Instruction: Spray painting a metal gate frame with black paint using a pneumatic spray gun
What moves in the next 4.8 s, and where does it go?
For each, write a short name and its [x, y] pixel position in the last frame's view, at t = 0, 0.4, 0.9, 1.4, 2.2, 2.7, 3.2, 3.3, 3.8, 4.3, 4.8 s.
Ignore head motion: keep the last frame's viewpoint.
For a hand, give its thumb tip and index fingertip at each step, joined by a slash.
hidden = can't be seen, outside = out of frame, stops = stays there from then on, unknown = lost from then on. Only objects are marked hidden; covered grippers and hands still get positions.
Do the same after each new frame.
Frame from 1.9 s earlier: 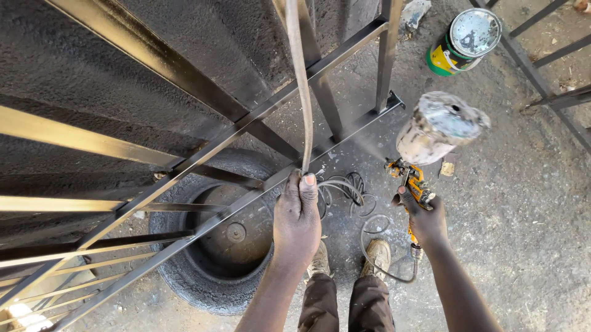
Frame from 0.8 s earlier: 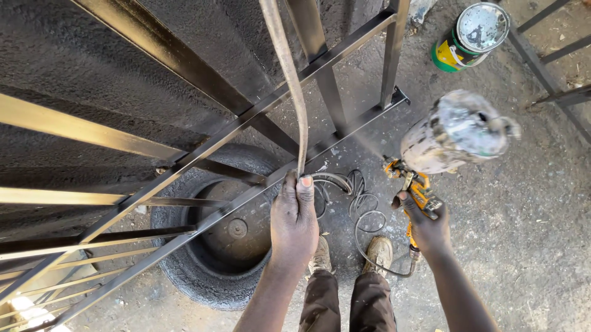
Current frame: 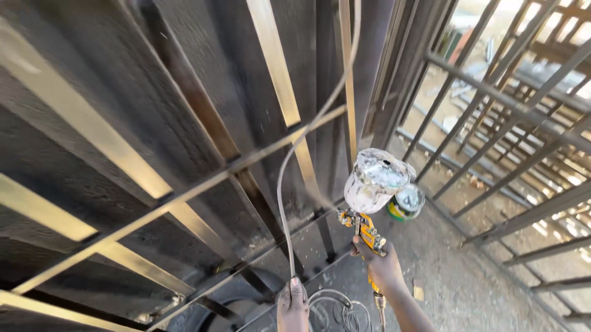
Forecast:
orange spray gun with paint cup: [366, 212] [388, 143] [406, 109] outside [402, 103] [383, 194] [466, 234] [468, 251] [493, 292] [497, 259] [379, 246]
grey coiled air hose: [293, 275] [260, 243] [228, 189] [111, 128] [126, 171] [255, 197] [276, 234] [278, 242] [294, 205] [247, 169] [226, 172]
left hand: [294, 278]/[301, 296] [264, 247]/[277, 261] [235, 194]/[252, 186] [112, 126]/[148, 119] [133, 174]/[154, 175] [259, 197]/[267, 210] [283, 237]/[282, 210] [285, 252]/[287, 225] [303, 208]/[307, 195] [254, 167]/[256, 184] [228, 175]/[245, 168]
right hand: [355, 238]/[355, 256] [374, 182]/[370, 184] [407, 148]/[398, 148] [411, 33]/[404, 48] [375, 160]/[378, 151] [375, 228]/[375, 223] [442, 270]/[442, 260] [459, 289]/[447, 280] [483, 327]/[468, 329] [481, 286]/[445, 279] [340, 242]/[336, 243]

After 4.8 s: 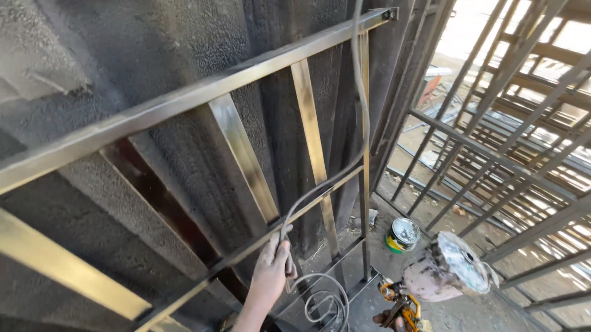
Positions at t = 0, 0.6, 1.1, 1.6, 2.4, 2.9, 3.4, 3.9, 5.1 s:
orange spray gun with paint cup: [417, 293] [399, 236] [382, 195] [382, 190] [385, 101] [375, 147] [376, 203] [374, 240] [379, 256]
grey coiled air hose: [282, 238] [246, 239] [240, 217] [237, 212] [236, 206] [238, 209] [261, 225] [296, 238] [315, 246]
left hand: [285, 241]/[296, 232] [249, 246]/[256, 228] [238, 220]/[249, 209] [237, 217]/[243, 211] [236, 213]/[242, 205] [237, 216]/[243, 207] [261, 230]/[265, 225] [295, 243]/[296, 243] [314, 248]/[320, 256]
right hand: [383, 293]/[378, 292] [373, 257]/[371, 253] [358, 215]/[359, 214] [360, 214]/[362, 228] [350, 132]/[368, 135] [344, 172]/[357, 183] [355, 222]/[354, 229] [356, 252]/[353, 265] [358, 265]/[358, 266]

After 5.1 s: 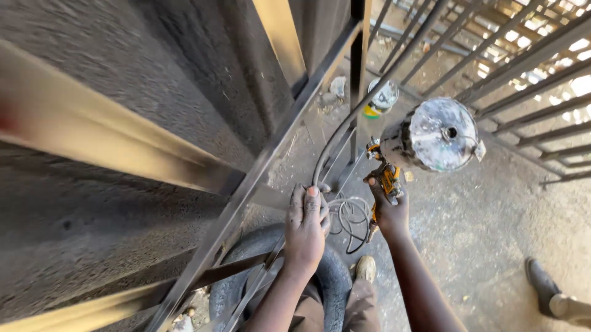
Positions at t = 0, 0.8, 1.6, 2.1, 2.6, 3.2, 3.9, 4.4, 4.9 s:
orange spray gun with paint cup: [397, 159] [377, 186] [386, 183] [413, 159] [467, 81] hidden [466, 79] [581, 33] [526, 54]
grey coiled air hose: [314, 185] [321, 182] [323, 189] [316, 191] [271, 190] [103, 143] [318, 170] [475, 243] [498, 206]
left hand: [314, 190]/[326, 198] [323, 185]/[333, 190] [325, 191]/[338, 200] [322, 194]/[337, 207] [281, 198]/[315, 212] [128, 153]/[219, 184] [333, 181]/[373, 193] [485, 247]/[502, 229] [503, 206]/[518, 192]
right hand: [371, 179]/[369, 179] [364, 199]/[365, 207] [369, 196]/[366, 201] [387, 183]/[383, 186] [426, 130]/[426, 143] outside [448, 124]/[447, 136] [546, 103]/[527, 91] [525, 94]/[510, 98]

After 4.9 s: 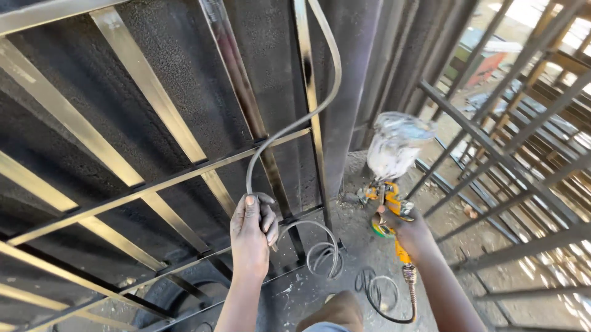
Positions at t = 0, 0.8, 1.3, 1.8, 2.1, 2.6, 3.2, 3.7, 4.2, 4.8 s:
orange spray gun with paint cup: [388, 183] [391, 145] [424, 15] [420, 9] [385, 115] [372, 192] [377, 214] [376, 218] [374, 220] [374, 226]
grey coiled air hose: [249, 194] [310, 211] [373, 213] [394, 212] [392, 229] [377, 228] [376, 231] [381, 281] [389, 297] [372, 261]
left hand: [250, 194]/[271, 202] [315, 215]/[311, 205] [379, 217]/[366, 201] [400, 216]/[387, 199] [399, 235]/[393, 223] [380, 226]/[382, 228] [380, 229]/[383, 232] [370, 268]/[376, 270] [386, 285]/[391, 285] [370, 249]/[375, 256]
right hand: [378, 206]/[377, 209] [397, 161]/[391, 166] [424, 44]/[415, 52] [421, 38]/[414, 49] [392, 133]/[393, 141] [380, 206]/[386, 214] [384, 225]/[390, 227] [383, 229]/[386, 232] [383, 230]/[385, 233] [383, 233]/[383, 236]

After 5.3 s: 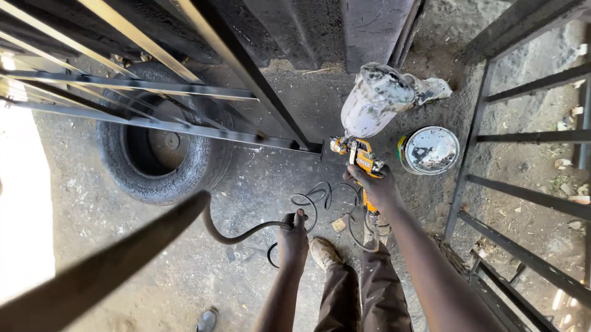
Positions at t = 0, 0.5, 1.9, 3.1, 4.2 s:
orange spray gun with paint cup: [362, 143] [352, 162] hidden hidden hidden
grey coiled air hose: [287, 225] [268, 232] [88, 298] outside outside
left hand: [297, 209]/[303, 219] [276, 216]/[283, 225] [72, 270]/[87, 269] outside outside
right hand: [344, 168]/[349, 165] [329, 185]/[347, 183] unknown

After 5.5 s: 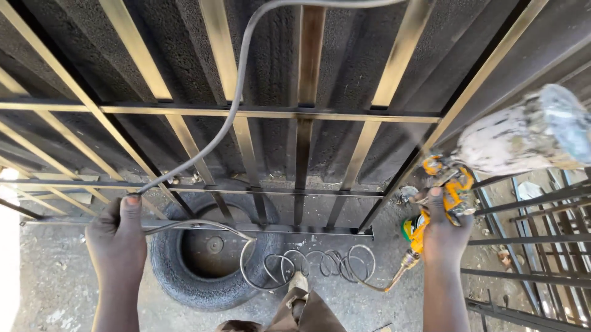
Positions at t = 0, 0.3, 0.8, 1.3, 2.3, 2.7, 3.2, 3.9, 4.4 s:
orange spray gun with paint cup: [462, 171] [366, 175] [191, 167] [116, 162] [447, 116] [498, 95] [419, 89] [381, 82] [288, 82]
grey coiled air hose: [139, 193] [75, 169] outside outside [94, 120] [95, 120] [74, 119] outside outside
left hand: [130, 195]/[132, 227] [66, 169]/[56, 208] outside outside [81, 118]/[72, 156] [84, 117]/[77, 158] [62, 117]/[60, 158] outside outside
right hand: [434, 189]/[433, 187] [345, 195]/[342, 198] [175, 189]/[176, 199] [103, 189]/[107, 199] [431, 141]/[432, 142] [473, 111]/[484, 116] [404, 109]/[407, 113] [369, 107]/[375, 109] [281, 109]/[289, 112]

